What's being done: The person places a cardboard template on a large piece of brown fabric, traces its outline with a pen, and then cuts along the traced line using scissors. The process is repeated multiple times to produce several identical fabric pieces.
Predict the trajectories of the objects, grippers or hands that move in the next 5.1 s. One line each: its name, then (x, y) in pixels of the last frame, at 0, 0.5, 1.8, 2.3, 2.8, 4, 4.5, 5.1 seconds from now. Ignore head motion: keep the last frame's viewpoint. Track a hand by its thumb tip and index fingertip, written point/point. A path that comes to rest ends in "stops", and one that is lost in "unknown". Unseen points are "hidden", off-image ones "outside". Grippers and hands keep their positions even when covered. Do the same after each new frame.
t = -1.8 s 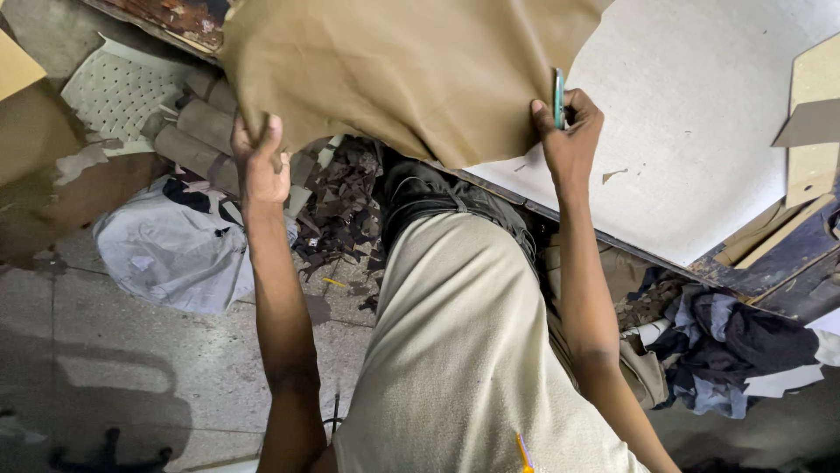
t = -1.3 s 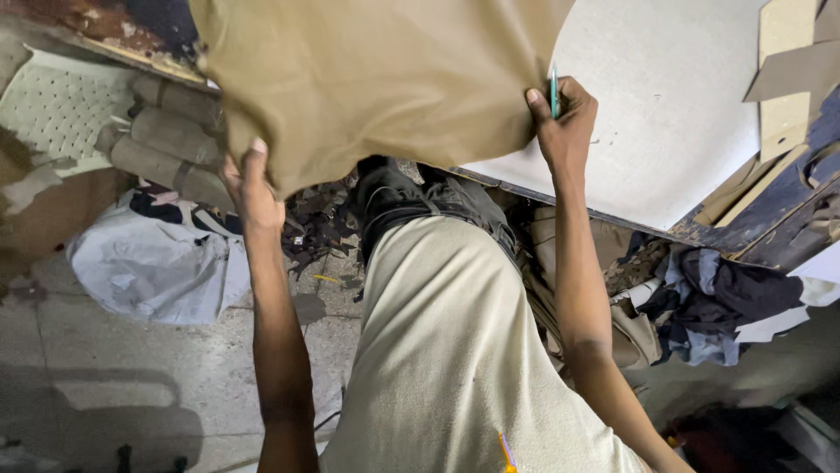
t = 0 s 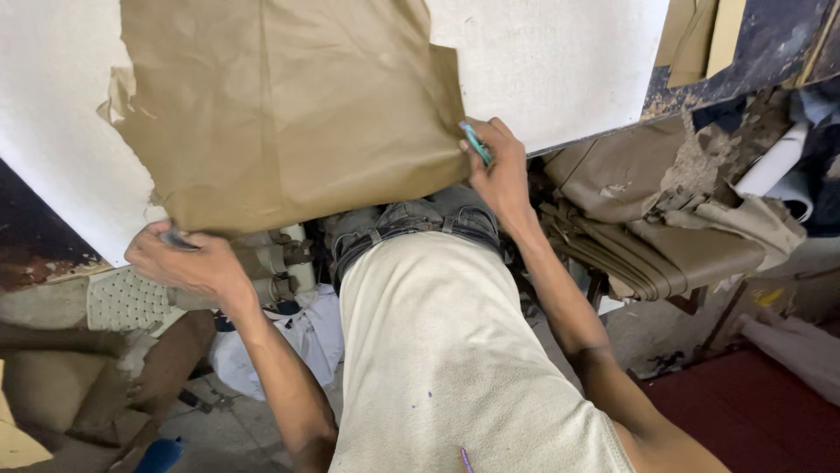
brown leather piece: (295, 105) (249, 101) (327, 107) (304, 106) (305, 98) (338, 101) (336, 109) (333, 111)
teal cutting knife: (476, 143) (434, 135) (504, 160) (513, 165) (535, 155) (470, 147) (469, 149) (448, 138)
left hand: (188, 234)/(174, 229) (342, 143)/(306, 100) unknown
right hand: (470, 146)/(462, 130) (436, 145)/(428, 121) (473, 159)/(492, 146) (488, 156)/(501, 159) (512, 157)/(522, 157) (440, 152)/(453, 156) (438, 148)/(451, 153) (422, 136)/(431, 147)

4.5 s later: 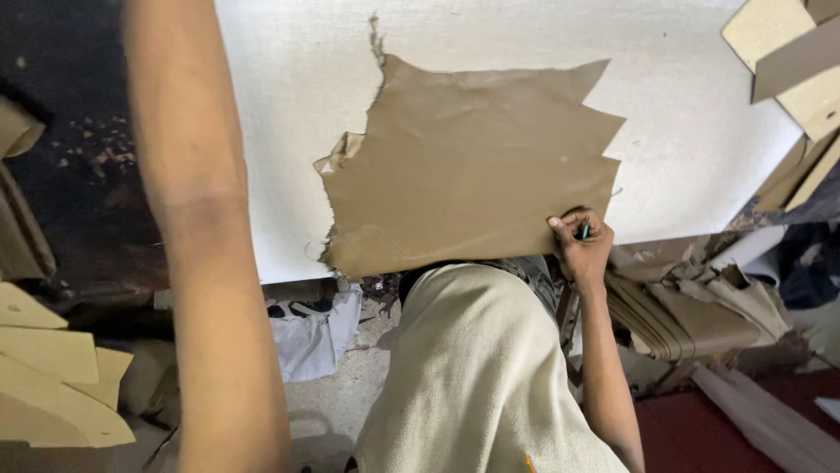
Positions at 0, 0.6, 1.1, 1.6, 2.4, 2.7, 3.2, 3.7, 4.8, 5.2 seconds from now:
brown leather piece: (466, 164) (473, 172) (466, 200) (466, 200) (466, 200) (466, 200) (462, 199) (465, 193) (465, 206) (465, 206)
yellow cardboard template: hidden (377, 63) (427, 269) (483, 172) (477, 120) (469, 122) (473, 126) (471, 116) (457, 120) (459, 124)
teal cutting knife: (583, 230) (570, 218) (539, 233) (601, 148) (551, 129) (532, 131) (531, 135) (587, 164) (572, 199) (563, 214)
right hand: (553, 220)/(563, 228) (547, 211)/(549, 220) (511, 232)/(505, 220) (571, 137)/(572, 138) (553, 123)/(546, 108) (539, 129)/(543, 107) (536, 123)/(540, 109) (559, 159)/(577, 142) (537, 184)/(549, 172) (542, 190)/(549, 183)

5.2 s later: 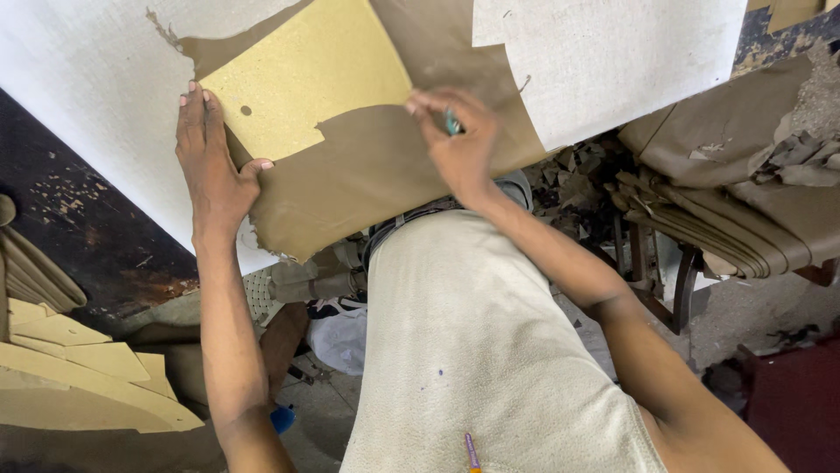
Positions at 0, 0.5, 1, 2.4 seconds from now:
yellow cardboard template: (312, 72) (319, 76) (323, 73) (317, 90)
teal cutting knife: (450, 122) (447, 77) (454, 85) (466, 84)
left hand: (270, 165)/(207, 96) (277, 168)/(209, 92) (277, 164)/(213, 85) (270, 146)/(219, 90)
right hand: (415, 106)/(413, 94) (438, 78)/(427, 55) (456, 92)/(431, 50) (446, 90)/(443, 75)

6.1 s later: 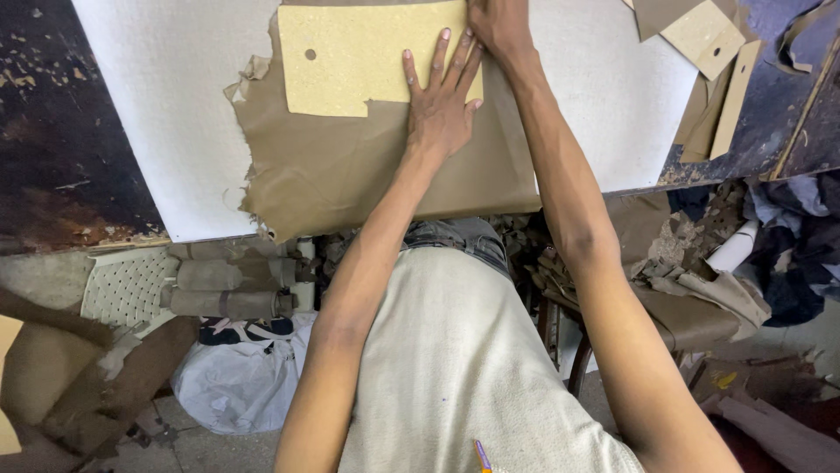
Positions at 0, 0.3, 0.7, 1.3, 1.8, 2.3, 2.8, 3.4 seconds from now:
yellow cardboard template: (378, 56) (375, 54) (373, 57) (374, 64) (372, 73) (365, 86) (363, 108) (375, 92)
teal cutting knife: hidden hidden (479, 110) (484, 112) (485, 116) (506, 134) (502, 134) (518, 102)
left hand: (484, 97)/(482, 32) (443, 95)/(444, 39) (319, 136)/(311, 55) (312, 137)/(304, 65) (309, 130)/(299, 48) (273, 116)/(288, 53) (288, 113)/(310, 75) (369, 98)/(350, 74)

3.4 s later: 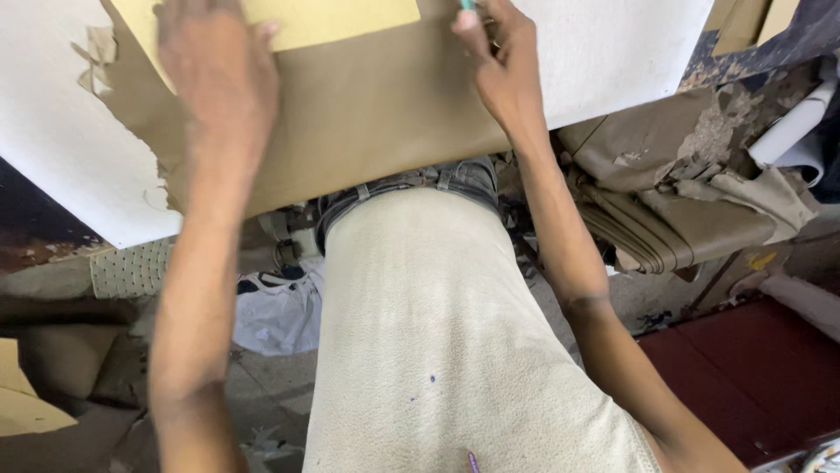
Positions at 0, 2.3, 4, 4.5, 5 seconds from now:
yellow cardboard template: (282, 20) outside stops
teal cutting knife: (467, 5) hidden hidden hidden outside
left hand: (268, 37)/(230, 7) (392, 23)/outside (364, 15)/outside (359, 12)/outside (347, 27)/outside

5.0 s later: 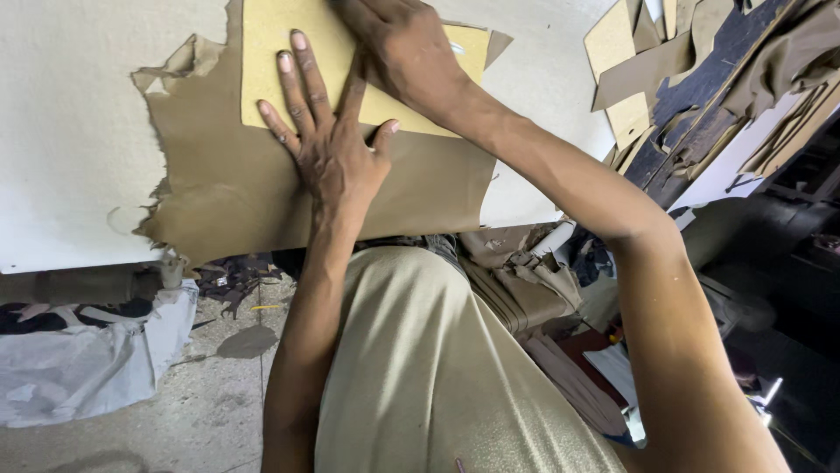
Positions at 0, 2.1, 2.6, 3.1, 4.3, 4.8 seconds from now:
teal cutting knife: (454, 49) (362, 166) (404, 172) (339, 138) hidden hidden
right hand: (371, 54)/(353, 6) (288, 152)/(248, 115) (331, 172)/(308, 130) (358, 163)/(348, 143) unknown

